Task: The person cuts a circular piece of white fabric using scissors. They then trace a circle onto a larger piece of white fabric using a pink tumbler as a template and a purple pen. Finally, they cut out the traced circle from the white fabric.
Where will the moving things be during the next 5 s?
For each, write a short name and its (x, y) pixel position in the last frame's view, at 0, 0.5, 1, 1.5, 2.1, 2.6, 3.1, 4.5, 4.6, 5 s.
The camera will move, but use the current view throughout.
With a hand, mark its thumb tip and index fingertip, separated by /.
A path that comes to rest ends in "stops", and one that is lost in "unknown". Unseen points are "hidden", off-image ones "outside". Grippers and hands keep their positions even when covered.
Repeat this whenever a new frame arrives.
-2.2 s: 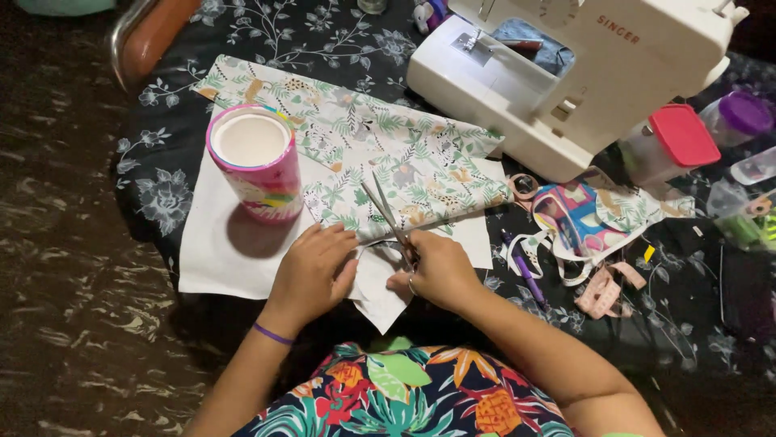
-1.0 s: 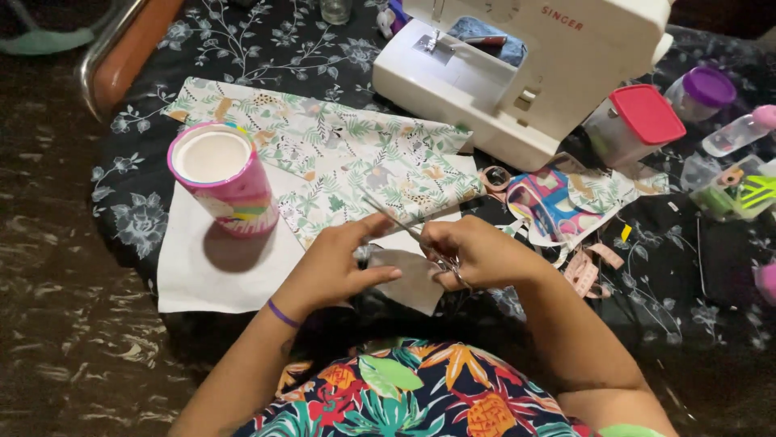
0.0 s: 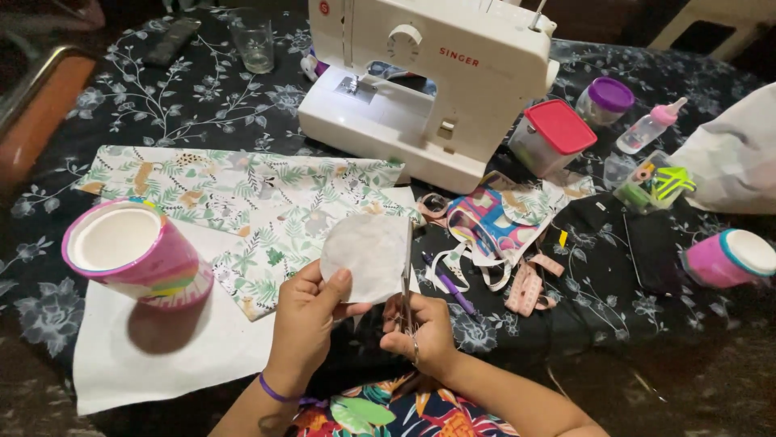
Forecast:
metal scissors: (407, 291) (409, 288) (402, 295) (401, 301) (393, 304) (398, 311) (465, 264) (400, 251) stops
white fabric circle: (366, 257) (364, 258) (353, 260) (357, 281) (345, 290) (341, 293) (341, 304) (182, 376) (195, 373) (251, 370)
rectangular white fabric sheet: hidden hidden hidden hidden hidden hidden hidden (332, 267) (336, 291) (362, 290)
left hand: (347, 271)/(348, 285) (344, 268)/(344, 286) (329, 263)/(339, 261) (335, 279)/(347, 268) (323, 282)/(334, 264) (321, 283)/(335, 263) (330, 294)/(338, 273) (161, 351)/(177, 339) (173, 348)/(192, 334) (226, 351)/(245, 349)
right hand: (385, 341)/(387, 321) (384, 342)/(399, 327) (378, 346)/(402, 336) (396, 370)/(400, 336) (391, 371)/(409, 348) (397, 372)/(421, 353) (454, 311)/(475, 286) (349, 295)/(364, 286) (370, 353)/(371, 310) (350, 231)/(342, 189)

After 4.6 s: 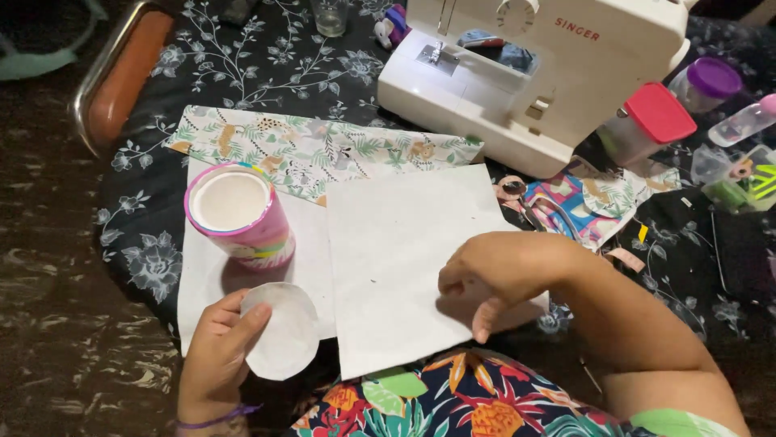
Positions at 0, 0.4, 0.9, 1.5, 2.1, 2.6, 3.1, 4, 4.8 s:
white fabric circle: (280, 330) (332, 335) (366, 274) (313, 276) (299, 301) (302, 303) (300, 301) (305, 309) (309, 307)
rectangular white fabric sheet: (424, 267) (425, 265) (401, 206) (402, 202) stops
left hand: (268, 306)/(280, 294) (317, 314)/(329, 314) (347, 283)/(347, 261) (311, 280)/(288, 257) (298, 306)/(260, 287) (323, 318)/(281, 291) (333, 320)/(329, 317) (341, 322)/(342, 326) (348, 328)/(342, 316)
right hand: (466, 332)/(455, 289) (423, 207)/(416, 163) (412, 127)/(412, 121) (381, 304)/(378, 286) (374, 310)/(372, 306) (356, 311)/(355, 308) stops

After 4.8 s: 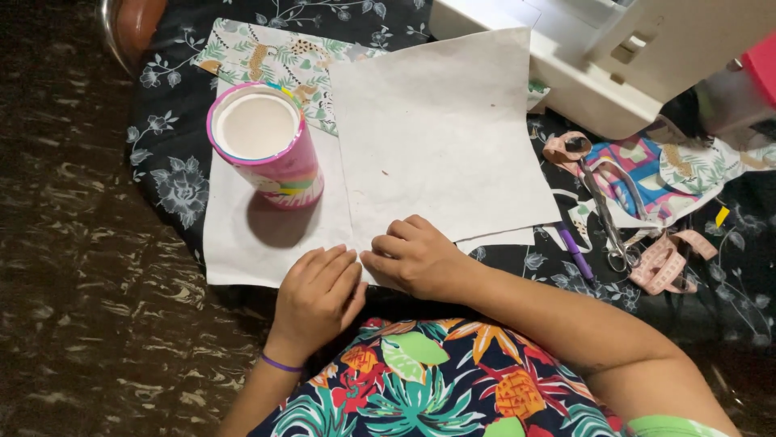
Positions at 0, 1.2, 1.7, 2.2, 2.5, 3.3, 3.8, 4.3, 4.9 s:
white fabric circle: (327, 251) (341, 268) (341, 272) (342, 271) (340, 272) (337, 272) (329, 264) (322, 262) (321, 263)
rectangular white fabric sheet: (440, 140) (440, 140) (435, 142) (431, 143) (428, 144) (427, 146) (434, 146) (429, 145) (416, 142)
left hand: (366, 278)/(361, 265) (359, 293)/(354, 261) (364, 288)/(356, 260) (347, 292)/(357, 262) (342, 292)/(354, 264) (342, 287)/(356, 258) (350, 289)/(353, 262) stops
right hand: (371, 263)/(371, 258) (370, 263)/(369, 259) (371, 258)/(369, 254) (367, 252)/(368, 250) (359, 260)/(360, 258) (358, 267)/(360, 265) (358, 226)/(346, 214) (355, 231)/(357, 224) (345, 235)/(345, 227)

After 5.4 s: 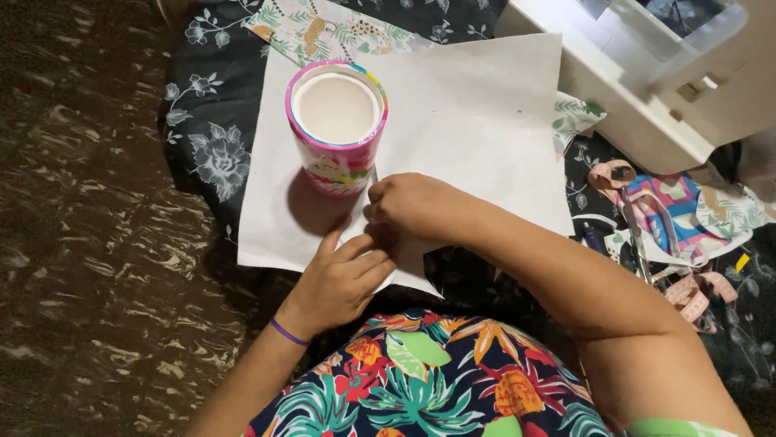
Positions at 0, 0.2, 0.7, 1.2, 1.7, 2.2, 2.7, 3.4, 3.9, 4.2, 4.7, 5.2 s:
white fabric circle: (360, 260) (362, 258) (371, 256) (373, 255) (373, 257) (373, 258) (374, 256) (374, 252) (377, 251) (379, 247) (381, 248) (377, 259)
left hand: (386, 285)/(392, 265) (382, 289)/(394, 261) (382, 285)/(399, 259) (389, 281)/(408, 261) (392, 283)/(404, 261) (394, 282)/(407, 261) (393, 280)/(409, 261) (393, 279)/(410, 262) (392, 281)/(411, 262) (392, 279)/(410, 262) (392, 279)/(405, 266) (387, 250)/(397, 227)
right hand: (386, 226)/(387, 225) (393, 226)/(396, 224) (394, 230)/(402, 229) (394, 231)/(396, 225) (391, 235)/(394, 229) (389, 221)/(379, 216) (396, 219)/(394, 217) (395, 223)/(396, 219) (425, 232)/(419, 228) (409, 268)/(407, 259) (411, 270)/(405, 259) (404, 288)/(402, 261)

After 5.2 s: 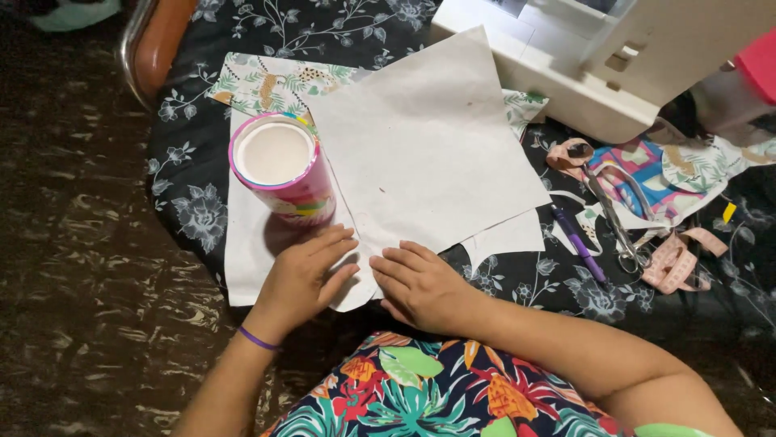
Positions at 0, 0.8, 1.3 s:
pink tumbler: (284, 170) (264, 147) (256, 140)
left hand: (354, 267)/(361, 244) (344, 208)/(328, 185) (378, 152)/(376, 126)

